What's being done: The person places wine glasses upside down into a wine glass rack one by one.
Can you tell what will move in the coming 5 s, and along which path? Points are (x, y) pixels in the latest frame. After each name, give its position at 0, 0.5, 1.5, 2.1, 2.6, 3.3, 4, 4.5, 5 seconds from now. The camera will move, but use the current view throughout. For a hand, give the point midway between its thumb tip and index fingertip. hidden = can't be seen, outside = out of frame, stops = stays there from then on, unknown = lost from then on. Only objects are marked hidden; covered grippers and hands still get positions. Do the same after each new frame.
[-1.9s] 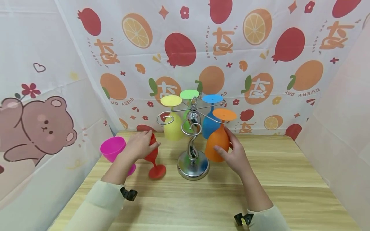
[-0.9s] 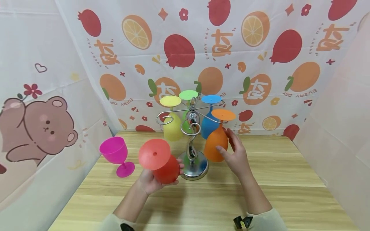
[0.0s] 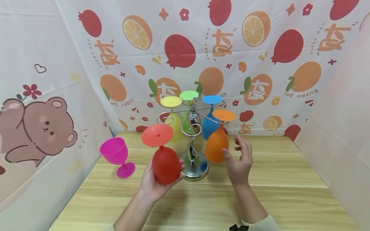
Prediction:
red plastic wine glass: (164, 157) (168, 157) (168, 156) (178, 152) (186, 150) (198, 146) (199, 144) (198, 143) (195, 144)
left hand: (157, 152) (160, 154) (156, 156) (155, 150) (173, 155) (185, 151) (185, 148) (181, 147) (180, 146)
right hand: (218, 143) (174, 165) (162, 163) (171, 161) (179, 161) (191, 157) (193, 153) (192, 153) (189, 153)

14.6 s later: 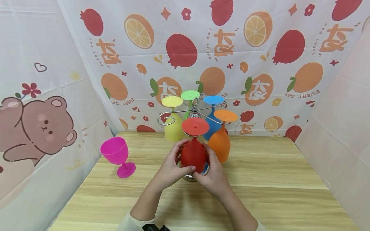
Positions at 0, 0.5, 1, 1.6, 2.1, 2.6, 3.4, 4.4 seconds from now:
left hand: (183, 154) (182, 154) (182, 153) (183, 153) (183, 151) (182, 149) (173, 144) (174, 143)
right hand: (187, 159) (187, 159) (187, 158) (187, 158) (187, 157) (190, 156) (219, 127) (211, 129)

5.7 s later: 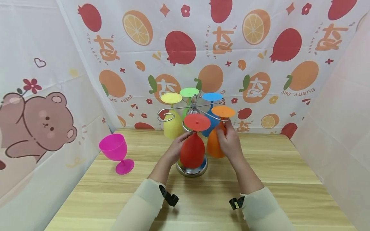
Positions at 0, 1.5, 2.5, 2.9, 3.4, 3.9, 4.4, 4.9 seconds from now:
red plastic wine glass: (194, 144) (194, 144) (194, 144) (194, 144) (194, 144) (217, 139) (216, 138) (214, 137)
chrome wine glass rack: (191, 133) (199, 135) stops
orange plastic wine glass: (216, 136) (228, 130) (228, 128) stops
left hand: (183, 135) (188, 140) (189, 139) (189, 140) (189, 142) (190, 143) (190, 143) (187, 147)
right hand: (210, 121) (214, 117) (215, 116) (216, 116) (221, 127) (208, 133) (206, 134) (205, 134)

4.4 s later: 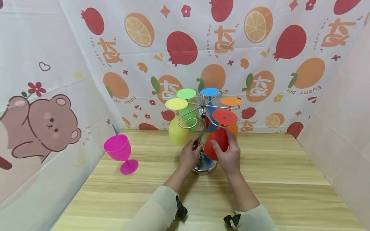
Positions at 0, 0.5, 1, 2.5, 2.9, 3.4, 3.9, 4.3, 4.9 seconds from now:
pink plastic wine glass: (121, 152) (121, 152) (121, 152) (126, 152) (126, 151) (126, 150) (126, 150) (133, 155) (157, 160)
left hand: (193, 144) (190, 147) (183, 165) (121, 137) (121, 137) (121, 136) (119, 136) (127, 138) (146, 140)

